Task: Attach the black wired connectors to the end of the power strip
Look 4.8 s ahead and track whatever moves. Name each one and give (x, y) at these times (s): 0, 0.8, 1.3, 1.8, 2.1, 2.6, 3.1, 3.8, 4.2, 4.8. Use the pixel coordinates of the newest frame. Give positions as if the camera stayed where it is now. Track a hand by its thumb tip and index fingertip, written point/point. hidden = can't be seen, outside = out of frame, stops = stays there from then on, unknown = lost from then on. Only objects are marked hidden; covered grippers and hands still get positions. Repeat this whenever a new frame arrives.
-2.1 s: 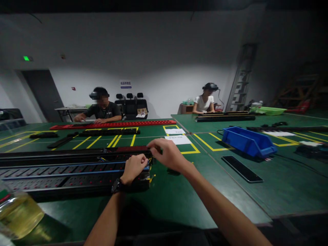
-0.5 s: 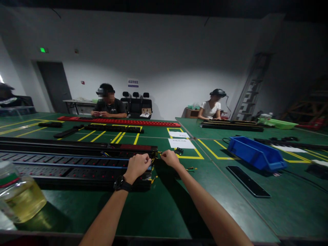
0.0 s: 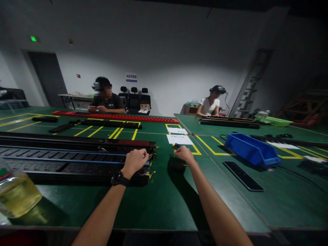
small flat black plastic connector cover: hidden hidden (153, 153) (171, 151) (173, 153) (171, 155) (169, 157) hidden hidden hidden
left hand: (147, 154)/(145, 157) (147, 155)/(145, 157) (147, 154)/(145, 157) (147, 155)/(145, 157) (147, 155)/(144, 157) (147, 155)/(145, 158) (147, 155)/(145, 158) (146, 155)/(145, 158) (145, 156)/(145, 158) (158, 159)/(157, 160)
right hand: (176, 155)/(175, 154) (181, 154)/(179, 155) (150, 157)/(150, 152) (175, 150)/(173, 147) (172, 153)/(173, 152) (169, 159)/(175, 157) (170, 158)/(175, 156) (153, 151)/(152, 153) (149, 146)/(148, 148) (156, 157)/(159, 160)

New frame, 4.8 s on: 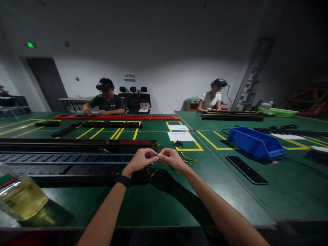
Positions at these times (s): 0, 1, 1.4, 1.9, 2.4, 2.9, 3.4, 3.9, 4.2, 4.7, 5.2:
left hand: (160, 157)/(159, 158) (154, 157)/(151, 161) (154, 152)/(149, 158) (154, 152)/(150, 157) (153, 155)/(150, 155) (153, 156)/(152, 155) (154, 156)/(154, 156) stops
right hand: (158, 155)/(160, 158) (158, 170)/(156, 171) (160, 163)/(160, 164) (155, 171)/(155, 170) stops

